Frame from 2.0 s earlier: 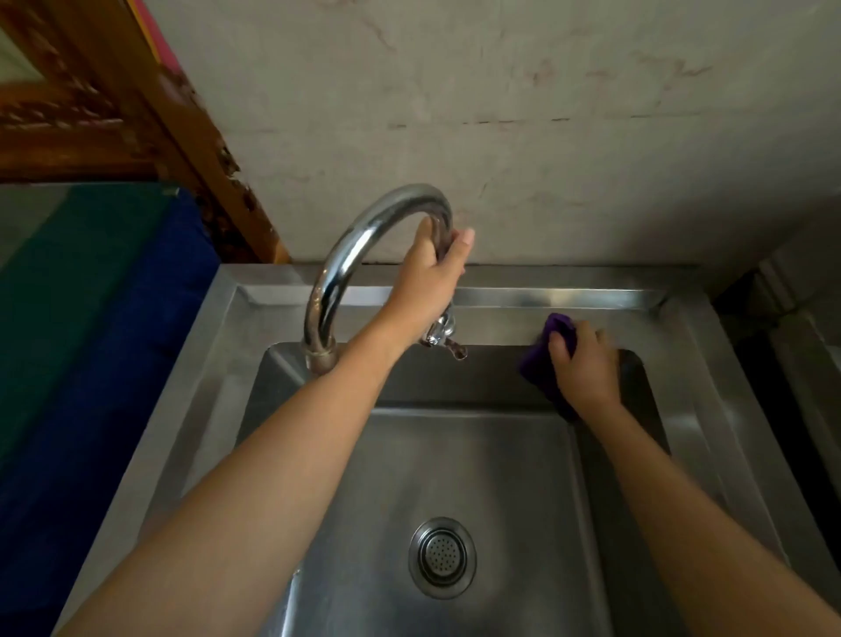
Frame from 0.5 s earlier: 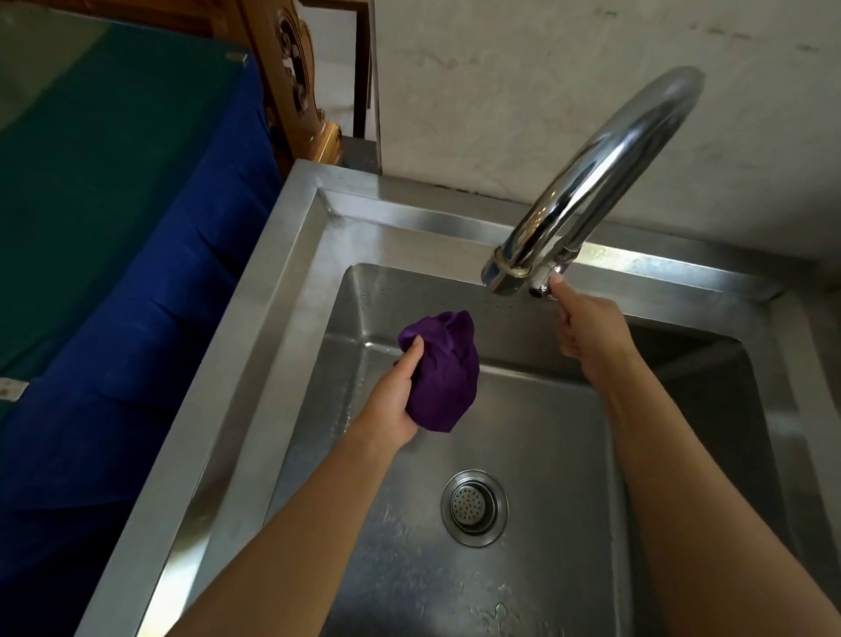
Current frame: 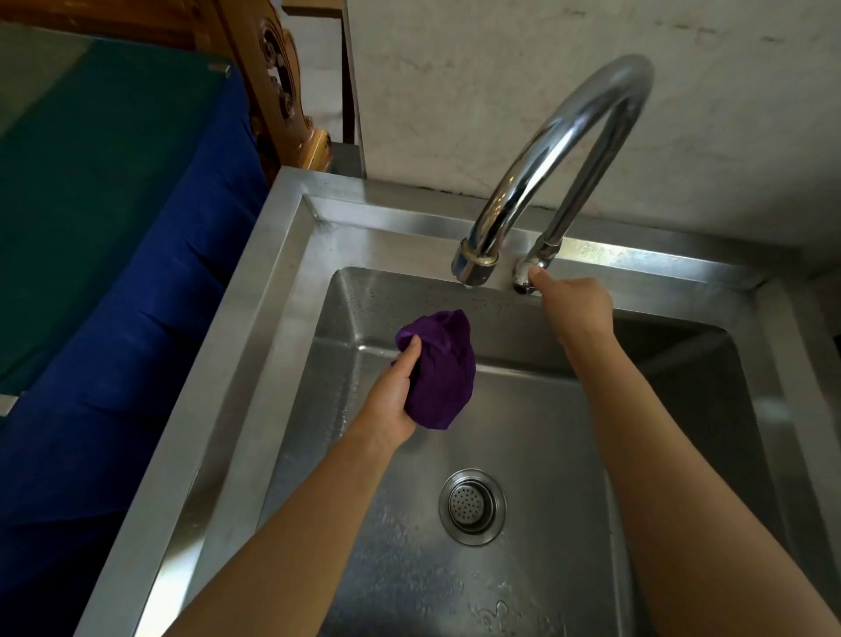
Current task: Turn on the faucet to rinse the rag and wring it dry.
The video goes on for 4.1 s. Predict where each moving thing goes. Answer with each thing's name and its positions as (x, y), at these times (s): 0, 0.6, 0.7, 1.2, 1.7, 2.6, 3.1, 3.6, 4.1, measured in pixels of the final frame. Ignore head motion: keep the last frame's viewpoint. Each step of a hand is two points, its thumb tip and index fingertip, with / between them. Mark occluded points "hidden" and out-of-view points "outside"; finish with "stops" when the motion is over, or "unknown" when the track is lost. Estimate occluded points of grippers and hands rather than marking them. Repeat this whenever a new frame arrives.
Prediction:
purple rag: (439, 368) (443, 366) (446, 366) (451, 365) (447, 380) (444, 377) (425, 398) (448, 398) (441, 401)
chrome faucet handle: (537, 284) (537, 283) (536, 283) (555, 295) stops
left hand: (427, 340)/(442, 344) (427, 339)/(445, 341) (429, 339)/(447, 341) (432, 341)/(454, 343) (415, 365)/(400, 341) (439, 340)/(462, 367) (428, 352)/(453, 367) (429, 361)/(441, 380) (429, 360)/(449, 384)
right hand: (532, 266)/(546, 303) (531, 265)/(548, 300) (530, 264)/(547, 298) (541, 329)/(541, 335) (475, 379)/(462, 353) (448, 314)/(451, 339) (414, 337)/(428, 346) (458, 338)/(461, 361) (455, 404)/(436, 395)

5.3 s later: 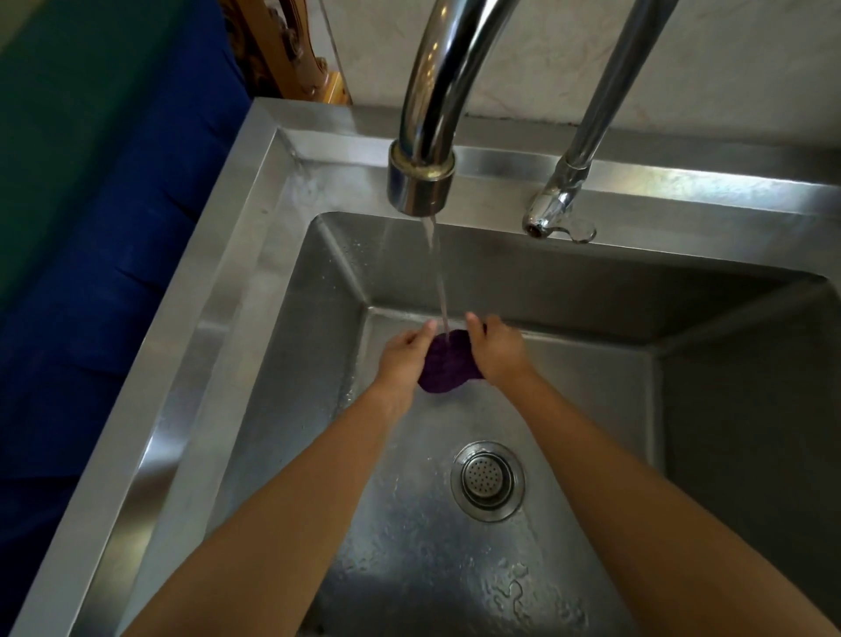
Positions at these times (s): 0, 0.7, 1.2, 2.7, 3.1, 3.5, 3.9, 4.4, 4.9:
purple rag: (448, 363) (439, 336) (456, 344) (450, 361) (445, 347) (439, 339) (441, 376) (467, 347) (451, 352)
left hand: (438, 323)/(442, 338) (440, 304)/(455, 320) (455, 315)/(468, 330) (433, 349)/(448, 358) (443, 320)/(452, 332) (435, 291)/(438, 298) (440, 315)/(459, 340) (442, 304)/(456, 324) (415, 293)/(475, 321)
right hand: (467, 313)/(476, 332) (432, 310)/(448, 301) (463, 286)/(472, 306) (468, 335)/(463, 332) (447, 345)/(442, 311) (440, 327)/(447, 295) (430, 290)/(443, 305) (467, 292)/(462, 319) (455, 341)/(436, 314)

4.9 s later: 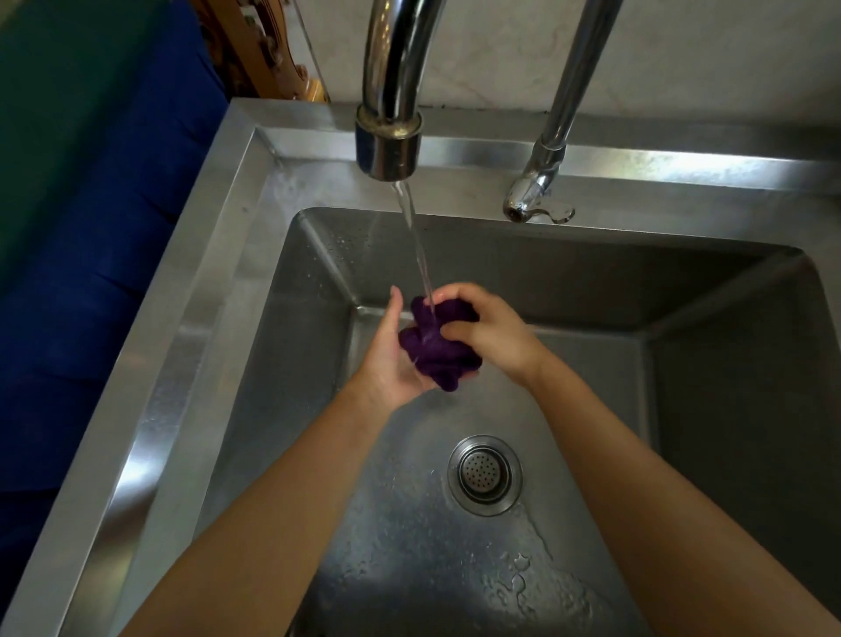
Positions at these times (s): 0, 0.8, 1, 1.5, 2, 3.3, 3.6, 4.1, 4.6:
purple rag: (440, 343) (441, 326) (439, 335) (447, 350) (450, 329) (445, 336) (438, 339) (432, 336) (451, 333)
left hand: (401, 286)/(462, 312) (425, 282)/(452, 305) (433, 295)/(448, 316) (404, 268)/(431, 312) (444, 294)/(460, 312) (434, 308)/(448, 315) (424, 310)/(440, 315) (419, 306)/(434, 314) (436, 305)/(451, 310)
right hand: (443, 331)/(423, 305) (434, 306)/(440, 284) (420, 299)/(427, 284) (447, 261)/(444, 297) (472, 278)/(445, 293) (535, 189)/(544, 235) (537, 188)/(546, 235) (541, 195)/(531, 241) (495, 285)/(482, 273)

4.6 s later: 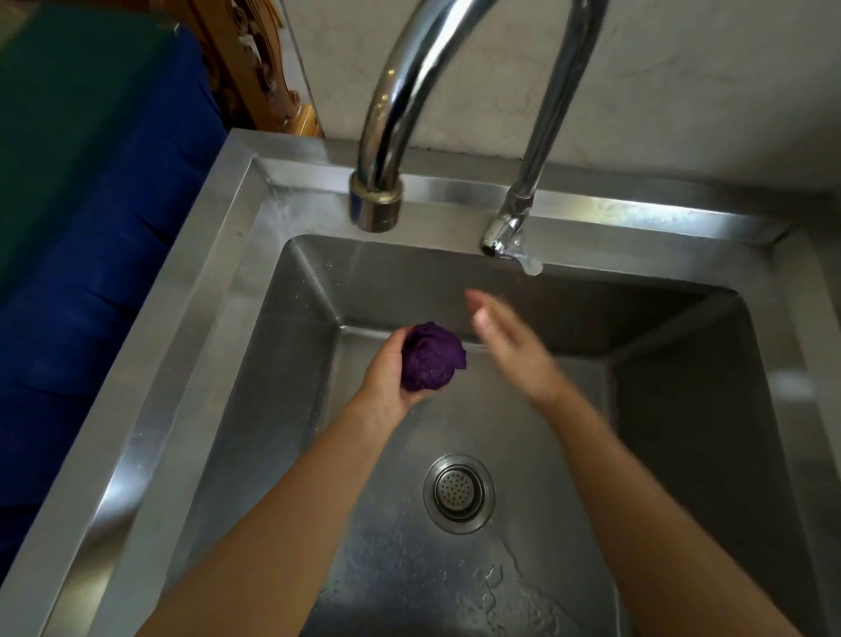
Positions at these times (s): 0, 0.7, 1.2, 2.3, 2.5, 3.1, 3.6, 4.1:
purple rag: (431, 356) (456, 379) (441, 399) (450, 374) (444, 368) (435, 381) (446, 358) (443, 380)
left hand: (417, 329)/(432, 334) (411, 340)/(444, 380) (437, 368)/(453, 380) (438, 322)/(449, 349) (421, 334)/(433, 344) (425, 353)/(438, 376) (419, 337)/(435, 368) (411, 355)/(425, 369)
right hand: (472, 314)/(461, 301) (460, 348)/(466, 365) (419, 417)/(411, 357) (456, 321)/(467, 341) (450, 385)/(474, 321) (435, 336)/(449, 357) (455, 347)/(449, 361) (445, 362)/(451, 319)

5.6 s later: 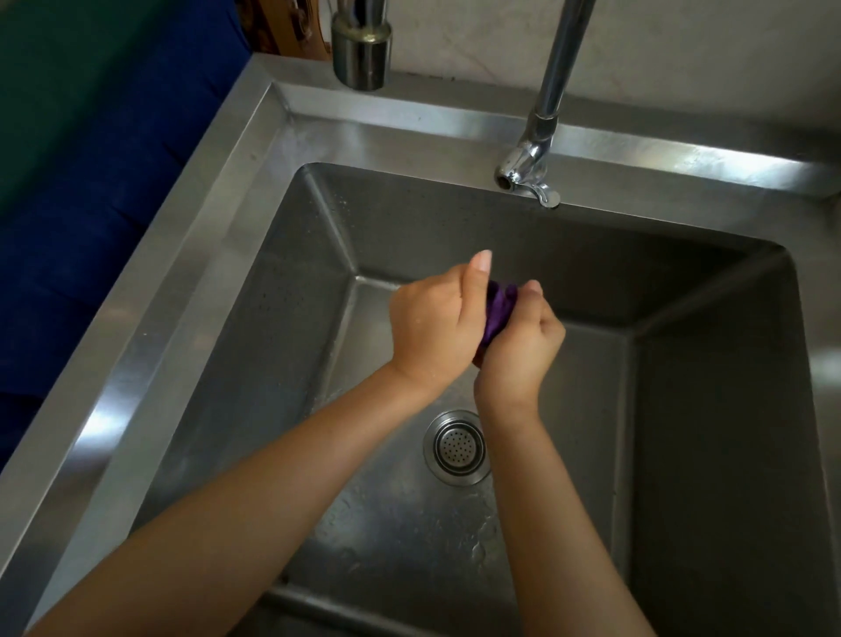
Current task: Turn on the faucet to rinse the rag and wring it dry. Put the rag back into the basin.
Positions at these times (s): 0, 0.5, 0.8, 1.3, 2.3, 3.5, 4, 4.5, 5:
purple rag: (497, 315) (547, 308) (522, 336) (530, 429) outside hidden hidden hidden outside
left hand: (473, 250)/(472, 310) (542, 231)/(521, 273) (530, 278)/(538, 342) (532, 368)/(533, 400) outside unknown
right hand: (528, 283)/(510, 318) (585, 255)/(535, 284) (589, 290)/(562, 328) (569, 390)/(568, 420) outside unknown

